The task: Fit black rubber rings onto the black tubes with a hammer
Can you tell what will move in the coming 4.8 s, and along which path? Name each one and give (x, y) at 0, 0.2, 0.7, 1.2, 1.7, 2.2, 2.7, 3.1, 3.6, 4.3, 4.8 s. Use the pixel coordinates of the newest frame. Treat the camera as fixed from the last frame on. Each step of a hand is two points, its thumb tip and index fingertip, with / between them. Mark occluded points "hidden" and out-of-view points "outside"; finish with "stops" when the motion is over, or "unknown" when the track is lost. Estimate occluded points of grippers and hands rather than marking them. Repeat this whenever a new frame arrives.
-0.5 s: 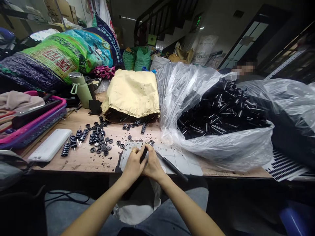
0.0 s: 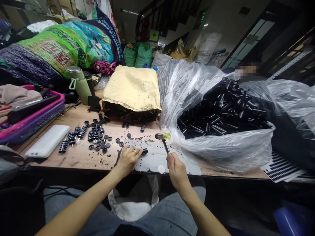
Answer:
small hammer with yellow-green head: (168, 154) (162, 160) (139, 166) (166, 157) (169, 163) (169, 163) (169, 163) (169, 163) (169, 163) (161, 161) (151, 155)
black plastic tube: (141, 152) (141, 154) (141, 157) (140, 160) hidden hidden hidden hidden hidden hidden hidden
black plastic tube: hidden hidden hidden hidden hidden (175, 126) (149, 151) (145, 157) (142, 152) (144, 153) (133, 151)
stack of black rings on a pin: hidden hidden hidden hidden hidden (141, 139) (140, 152) (140, 156) hidden hidden hidden
left hand: (136, 155)/(143, 151) (141, 159)/(145, 150) (145, 165)/(148, 150) (138, 157)/(141, 157) (144, 127)/(143, 127) (148, 140)/(148, 141) (146, 141)/(147, 143) (143, 142)/(146, 142) (144, 152)/(145, 144) (140, 159)/(146, 152) (150, 161)/(147, 145)
right hand: (166, 157)/(165, 163) (161, 160)/(162, 167) (142, 165)/(144, 170) (165, 159)/(167, 166) (179, 137)/(178, 138) (172, 131)/(171, 133) (147, 164)/(151, 135) (140, 174)/(147, 140) (138, 166)/(144, 142) (161, 159)/(163, 167) (150, 157)/(149, 164)

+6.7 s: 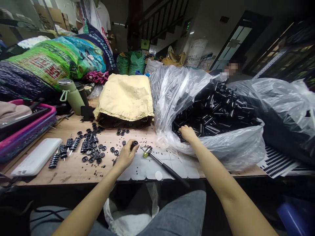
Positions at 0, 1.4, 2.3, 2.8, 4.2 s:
small hammer with yellow-green head: (165, 167) (165, 167) (165, 167) (165, 167) (156, 161)
black plastic tube: hidden (140, 164) (147, 175) (136, 168) (131, 163)
stack of black rings on a pin: (134, 146) hidden (128, 160) (132, 170) hidden
left hand: (139, 146)/(138, 145) (137, 151)/(139, 147) (128, 147)/(132, 145) (136, 152)/(140, 154) (145, 171)/(145, 158)
right hand: (182, 131)/(181, 133) (138, 179)/(143, 146) (145, 191)/(147, 159) (133, 188)/(138, 150) (156, 167)/(155, 175)

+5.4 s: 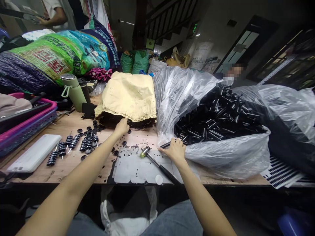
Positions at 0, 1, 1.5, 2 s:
black plastic tube: (167, 145) (148, 173) (140, 175) (135, 172)
stack of black rings on a pin: hidden (128, 158) (135, 171) (132, 176)
left hand: (129, 126)/(130, 123) (133, 159)/(131, 155) (139, 152)/(143, 152) (139, 153)/(142, 159)
right hand: (161, 148)/(174, 139) (144, 192)/(152, 156) (137, 196)/(143, 155) (133, 188)/(139, 155)

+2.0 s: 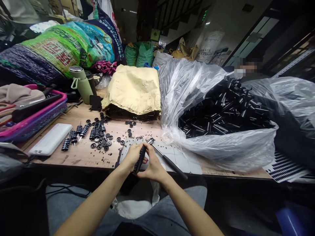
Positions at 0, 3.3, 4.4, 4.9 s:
white woven sack: (135, 202) (133, 206) (118, 193) hidden
left hand: (144, 142)/(147, 148) (109, 193)/(113, 193) (130, 194)/(133, 194) (113, 103)/(111, 102)
right hand: (139, 173)/(144, 144) (139, 203)/(139, 196) unknown

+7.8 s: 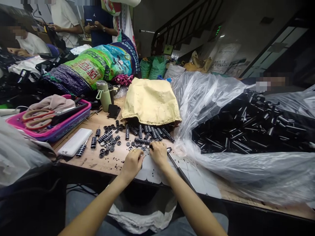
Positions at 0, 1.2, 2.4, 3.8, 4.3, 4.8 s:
stack of black rings on a pin: hidden (151, 162) (121, 164) (123, 161) (117, 160) (123, 161)
left hand: (143, 156)/(144, 158) (151, 167)/(153, 164) (126, 161)/(126, 152) (127, 160)/(128, 154) (120, 159)/(121, 153) (127, 161)/(128, 153)
right hand: (151, 148)/(150, 147) (155, 162)/(155, 159) (129, 161)/(124, 158) (129, 156)/(127, 153) (124, 162)/(120, 157) (129, 151)/(130, 153)

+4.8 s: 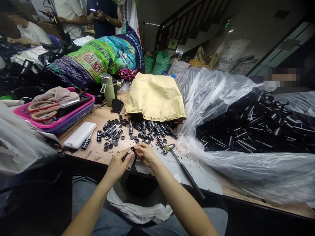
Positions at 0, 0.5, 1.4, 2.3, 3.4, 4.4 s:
small hammer with yellow-green head: (184, 169) (184, 169) (184, 169) (184, 169) (184, 169) (160, 177)
black plastic tube: hidden hidden hidden (168, 154) (161, 162) hidden
stack of black rings on a pin: (127, 155) (129, 152) (155, 152) (157, 152) hidden hidden
left hand: (131, 155)/(132, 147) (133, 151)/(133, 147) (157, 154)/(157, 145) (169, 156)/(164, 158) (161, 163)/(163, 153) (162, 170)/(166, 158)
right hand: (134, 146)/(134, 148) (143, 144)/(144, 144) (165, 151)/(162, 146) (166, 165)/(165, 140) (158, 172)/(163, 150) (164, 179)/(165, 185)

